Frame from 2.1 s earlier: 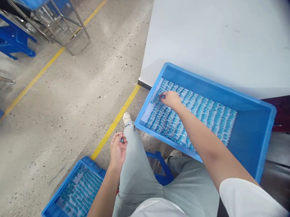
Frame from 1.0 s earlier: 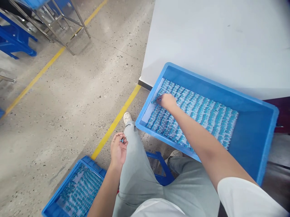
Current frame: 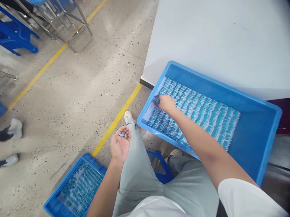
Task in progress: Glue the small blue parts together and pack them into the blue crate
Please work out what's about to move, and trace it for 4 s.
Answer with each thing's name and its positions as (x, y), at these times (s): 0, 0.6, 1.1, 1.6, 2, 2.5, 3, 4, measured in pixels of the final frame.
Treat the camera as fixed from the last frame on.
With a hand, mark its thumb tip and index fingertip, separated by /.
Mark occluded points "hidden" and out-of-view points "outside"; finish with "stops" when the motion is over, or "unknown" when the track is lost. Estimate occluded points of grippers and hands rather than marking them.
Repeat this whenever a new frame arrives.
small blue assembled figure: (156, 99) (153, 125) (178, 129) (198, 150) (196, 149) (194, 149) stops
small blue assembled figure: (123, 136) (144, 125) (158, 117) hidden hidden hidden hidden hidden
left hand: (119, 131)/(124, 127) (143, 123)/(148, 117) (162, 118)/(165, 112) (158, 104)/(159, 110) (160, 103)/(157, 103) (155, 105)/(154, 106) (157, 104)/(154, 105) (159, 105)/(155, 103)
right hand: (156, 102)/(155, 98) (147, 125)/(144, 121) (171, 128)/(172, 119) (195, 146)/(191, 142) (194, 145)/(189, 141) stops

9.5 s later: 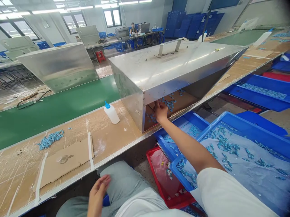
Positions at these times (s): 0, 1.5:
left hand: (104, 181)/(107, 177) (120, 173)/(121, 171)

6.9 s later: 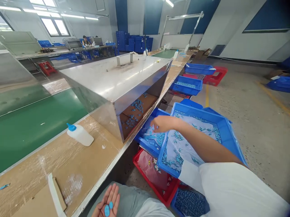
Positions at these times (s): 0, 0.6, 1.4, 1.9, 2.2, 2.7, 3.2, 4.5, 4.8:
round blue plastic base: (107, 211) outside outside hidden hidden hidden hidden hidden hidden
small blue plastic disc: (111, 206) outside outside outside outside outside outside outside outside
small blue figure piece: (5, 187) (5, 187) (5, 187) (5, 187) (5, 187) (5, 187) (11, 187) outside outside
left hand: (106, 201)/(106, 183) outside outside outside outside outside outside outside outside
right hand: (153, 133)/(151, 129) outside outside outside outside outside (11, 191)/(15, 184) outside outside

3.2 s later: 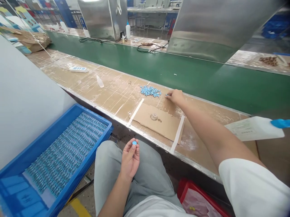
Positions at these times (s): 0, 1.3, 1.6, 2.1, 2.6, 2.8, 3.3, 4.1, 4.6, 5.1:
small blue plastic disc: (135, 143) (137, 147) (137, 148) (139, 148) (139, 148) (139, 145) (143, 134) (142, 141) stops
small blue figure piece: (167, 95) (161, 111) (157, 113) (157, 113) (156, 114) (156, 114) (160, 114) (147, 140) stops
left hand: (135, 145)/(132, 141) (137, 148)/(136, 144) (137, 150)/(135, 145) (139, 150)/(138, 144) (139, 149)/(138, 145) (138, 147)/(138, 142) (141, 134)/(142, 131) (141, 142)/(141, 137) stops
right hand: (165, 97)/(167, 96) (162, 110)/(162, 108) (158, 113)/(158, 111) (158, 114)/(157, 112) (157, 115)/(156, 113) (158, 114)/(158, 113) (161, 115)/(162, 112) (148, 144)/(150, 139) (147, 147)/(149, 140) (147, 147)/(148, 141)

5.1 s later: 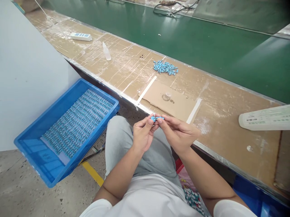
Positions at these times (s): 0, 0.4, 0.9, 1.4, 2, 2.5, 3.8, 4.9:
round blue plastic base: hidden hidden hidden hidden hidden (137, 131) (123, 132) (109, 132)
small blue plastic disc: (154, 119) (153, 119) (153, 123) (149, 121) (147, 123) (145, 126) (128, 86) hidden
small blue figure piece: (160, 118) (159, 119) (159, 122) (155, 121) (152, 121) (150, 123) (129, 83) hidden
left hand: (152, 119)/(152, 115) (152, 120)/(152, 116) (153, 124)/(152, 119) (149, 122)/(149, 118) (148, 124)/(146, 119) (148, 128)/(145, 122) (117, 119)/(126, 116) (106, 122)/(110, 117)
right hand: (159, 123)/(163, 117) (159, 124)/(162, 117) (157, 125)/(161, 121) (154, 123)/(160, 114) (152, 124)/(155, 120) (151, 125)/(153, 119) (133, 83)/(134, 81) (126, 82)/(126, 78)

